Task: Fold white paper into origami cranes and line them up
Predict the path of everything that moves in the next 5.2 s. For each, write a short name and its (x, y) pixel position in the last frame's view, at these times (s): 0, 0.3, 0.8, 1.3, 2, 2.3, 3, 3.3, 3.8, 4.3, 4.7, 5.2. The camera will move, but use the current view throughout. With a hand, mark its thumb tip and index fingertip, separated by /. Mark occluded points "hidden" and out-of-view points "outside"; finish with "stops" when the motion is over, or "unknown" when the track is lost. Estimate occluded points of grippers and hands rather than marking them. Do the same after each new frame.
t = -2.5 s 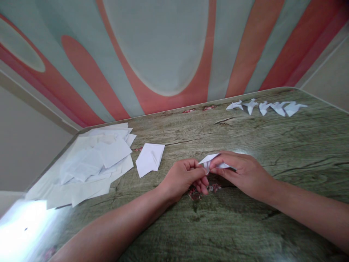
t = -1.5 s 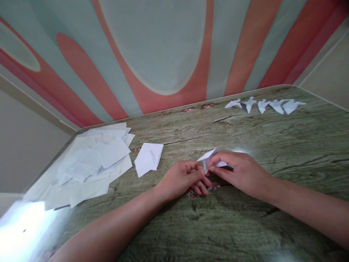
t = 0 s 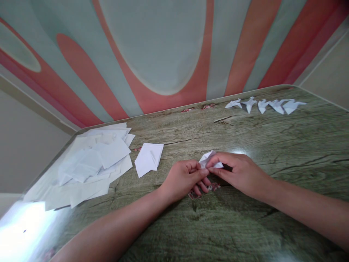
partly folded white paper crane: (208, 159) (208, 159) (208, 158) (208, 158) (206, 155) (206, 154) (202, 159) (202, 161) (198, 158) (199, 159) (204, 162) (205, 172)
left hand: (212, 171)/(207, 179) (211, 171)/(208, 181) (210, 175)/(210, 179) (212, 172)/(209, 181) (212, 169)/(211, 178) (215, 171)/(211, 179) (213, 166)/(208, 166) (209, 165)/(206, 167) (208, 162)/(204, 164) (208, 163)/(206, 166) (207, 170)/(200, 143) (201, 166)/(204, 167)
right hand: (212, 168)/(209, 170) (213, 167)/(208, 168) (211, 167)/(210, 167) (210, 167)/(207, 163) (209, 163)/(212, 172) (210, 161)/(215, 170) (209, 165)/(212, 174) (206, 168)/(210, 177) (204, 172)/(208, 180) (207, 171)/(210, 178) (214, 171)/(219, 180) (215, 164)/(216, 170)

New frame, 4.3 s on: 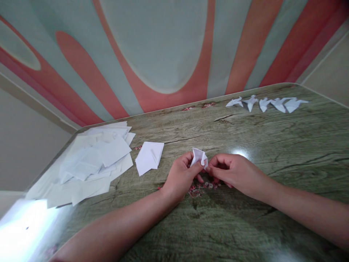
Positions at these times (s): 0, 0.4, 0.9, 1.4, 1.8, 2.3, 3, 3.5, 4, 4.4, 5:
partly folded white paper crane: (199, 158) (204, 160) (206, 170) (207, 171) (213, 172) stops
left hand: (209, 162)/(206, 164) (208, 168)/(200, 142) (202, 165)/(205, 165) (205, 161)/(205, 162) (207, 164)/(204, 169) (211, 166)/(208, 175) (209, 167)/(207, 177) (210, 164)/(207, 175) (210, 168)/(208, 176) (209, 168)/(207, 175) (207, 169)/(206, 174)
right hand: (208, 169)/(211, 177) (215, 169)/(219, 178) (216, 162)/(217, 168) (212, 164)/(210, 166) (213, 162)/(212, 163) (212, 164)/(210, 165) (213, 167)/(210, 170) stops

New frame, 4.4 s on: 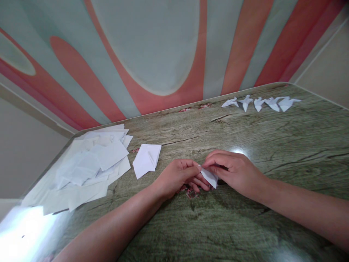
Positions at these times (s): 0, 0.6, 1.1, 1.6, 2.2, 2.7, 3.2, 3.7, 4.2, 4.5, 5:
partly folded white paper crane: (210, 176) (209, 175) (211, 178) (211, 177) (210, 177) (207, 172) (209, 171) (202, 165) (209, 167) (209, 167) (206, 170)
left hand: (206, 169)/(203, 176) (204, 170)/(203, 175) (206, 172)/(204, 176) (205, 172)/(203, 175) (205, 166)/(203, 174) (202, 164)/(199, 171) (203, 166)/(200, 171) (195, 168)/(195, 170) (201, 178)/(200, 179) (201, 177)/(199, 180) (198, 171)/(199, 172)
right hand: (211, 166)/(204, 172) (210, 166)/(205, 170) (209, 167)/(205, 170) (209, 168)/(204, 171) (208, 167)/(203, 170) (208, 165)/(207, 165) (210, 165)/(204, 161) (209, 164)/(205, 158) (208, 168)/(203, 166) (207, 169)/(205, 170) (212, 160)/(204, 161)

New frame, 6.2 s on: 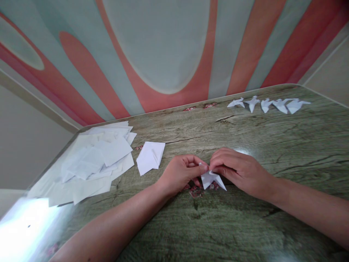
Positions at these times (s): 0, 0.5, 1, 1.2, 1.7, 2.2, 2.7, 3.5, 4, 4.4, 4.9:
partly folded white paper crane: (211, 179) (210, 178) (212, 174) (210, 175) (211, 178) (207, 174) (211, 178) (206, 172) (211, 171) (210, 170) (208, 166)
left hand: (211, 168)/(207, 171) (211, 168)/(211, 172) (210, 165)/(211, 167) (208, 164)/(210, 169) (209, 168)/(212, 168) (205, 164)/(206, 164) (207, 169)/(210, 167) (205, 168)/(207, 170) (210, 170)/(209, 170) (212, 170)/(208, 169) (207, 165)/(208, 166)

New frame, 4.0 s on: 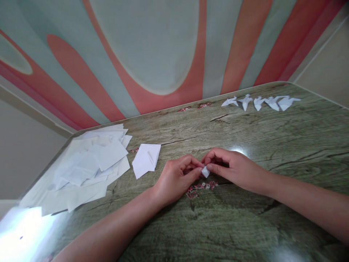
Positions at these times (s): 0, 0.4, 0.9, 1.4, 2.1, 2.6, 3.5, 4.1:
partly folded white paper crane: (206, 172) (205, 171) (203, 167) (206, 166) (203, 169) (202, 167) (203, 166) (204, 165)
left hand: (205, 170)/(204, 170) (207, 171)/(203, 169) (202, 166)/(203, 167) (201, 163)/(205, 159) (207, 172)/(201, 167) (199, 161)/(198, 164) (202, 167)/(199, 164) (202, 165)/(199, 165)

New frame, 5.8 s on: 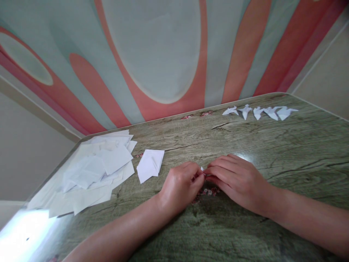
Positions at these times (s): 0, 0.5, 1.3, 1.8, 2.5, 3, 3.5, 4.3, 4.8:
partly folded white paper crane: (202, 170) (200, 165) (197, 158) (197, 160) (188, 157) (192, 150) (194, 152) (194, 150) (192, 149)
left hand: (201, 175)/(200, 183) (201, 159)/(201, 164) (196, 155)/(197, 158) (196, 156)/(198, 160) (195, 155)/(195, 160) (195, 153)/(195, 157) (199, 155)/(200, 161) stops
right hand: (211, 177)/(208, 179) (207, 157)/(208, 161) (199, 152)/(200, 154) stops

